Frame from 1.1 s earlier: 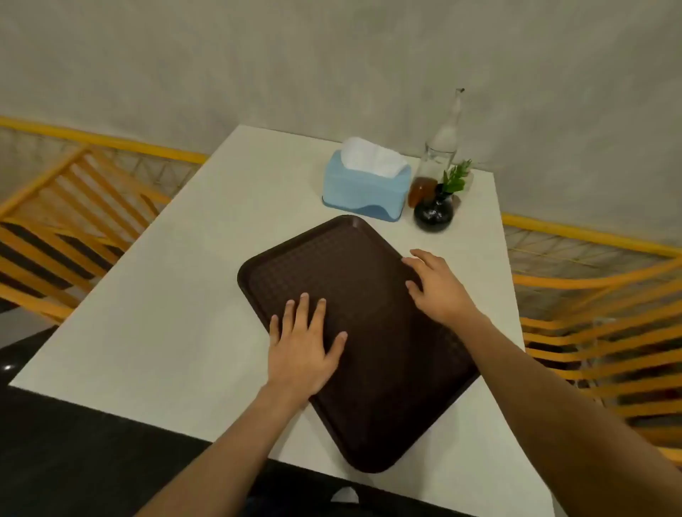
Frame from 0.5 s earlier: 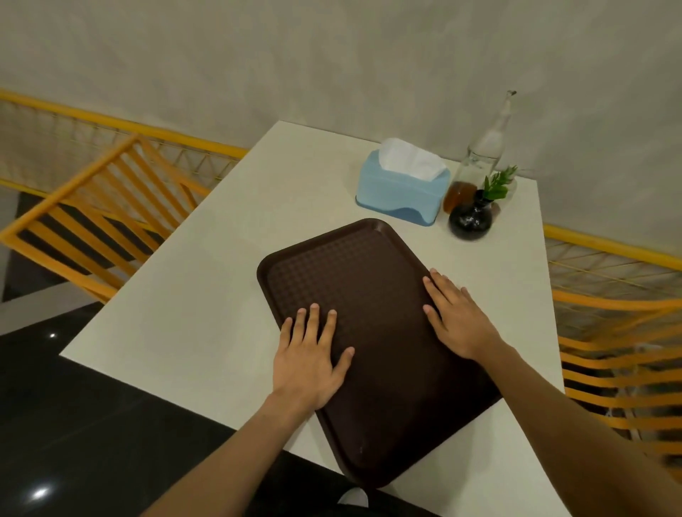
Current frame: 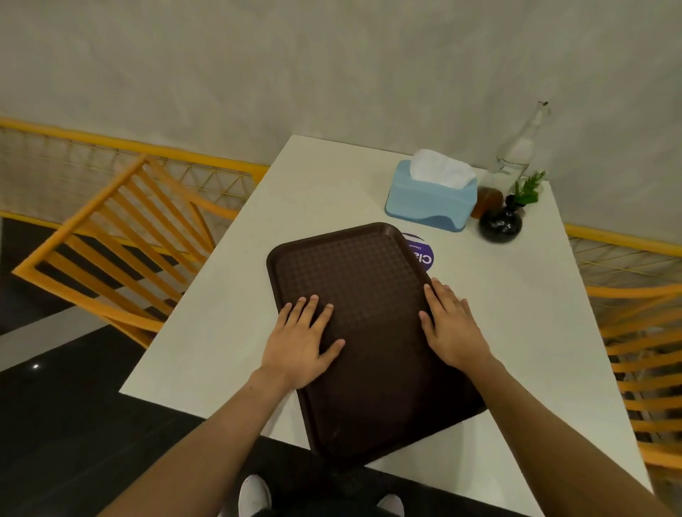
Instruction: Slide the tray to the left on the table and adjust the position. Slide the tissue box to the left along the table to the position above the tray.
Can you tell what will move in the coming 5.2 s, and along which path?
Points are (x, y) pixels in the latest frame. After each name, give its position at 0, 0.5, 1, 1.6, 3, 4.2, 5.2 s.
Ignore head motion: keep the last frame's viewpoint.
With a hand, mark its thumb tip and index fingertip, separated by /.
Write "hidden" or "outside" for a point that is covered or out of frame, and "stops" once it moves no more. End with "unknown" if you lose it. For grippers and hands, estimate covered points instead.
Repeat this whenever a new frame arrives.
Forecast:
dark brown plastic tray: (368, 335) (320, 315) (314, 310) (299, 276) (286, 290) (286, 260) (286, 260)
left hand: (342, 337)/(329, 301) (259, 313)/(252, 278) (238, 299)/(234, 279) (227, 263)/(224, 246) (216, 270)/(218, 247) (403, 200)/(388, 171) (408, 202)/(394, 173)
right hand: (422, 311)/(429, 285) (381, 315)/(399, 295) (385, 318)/(394, 299) (358, 287)/(373, 272) (337, 300)/(365, 282) (456, 200)/(475, 186) (441, 211)/(462, 192)

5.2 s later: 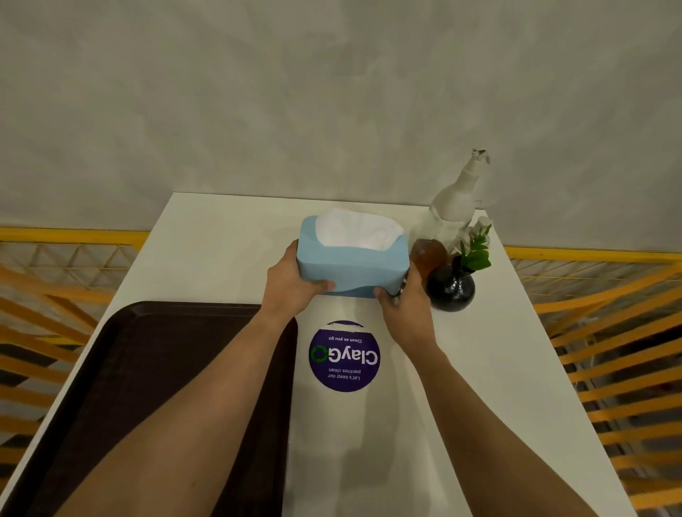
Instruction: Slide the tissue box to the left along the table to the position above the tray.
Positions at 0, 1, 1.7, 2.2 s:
light blue tissue box: (353, 255) (178, 217) (199, 212) (199, 196)
left hand: (333, 284)/(309, 244) (150, 245)/(129, 204) (179, 234)/(160, 201) (175, 224)/(156, 187)
right hand: (377, 288)/(398, 259) (208, 245)/(235, 219) (218, 232)/(240, 211) (220, 220)/(243, 200)

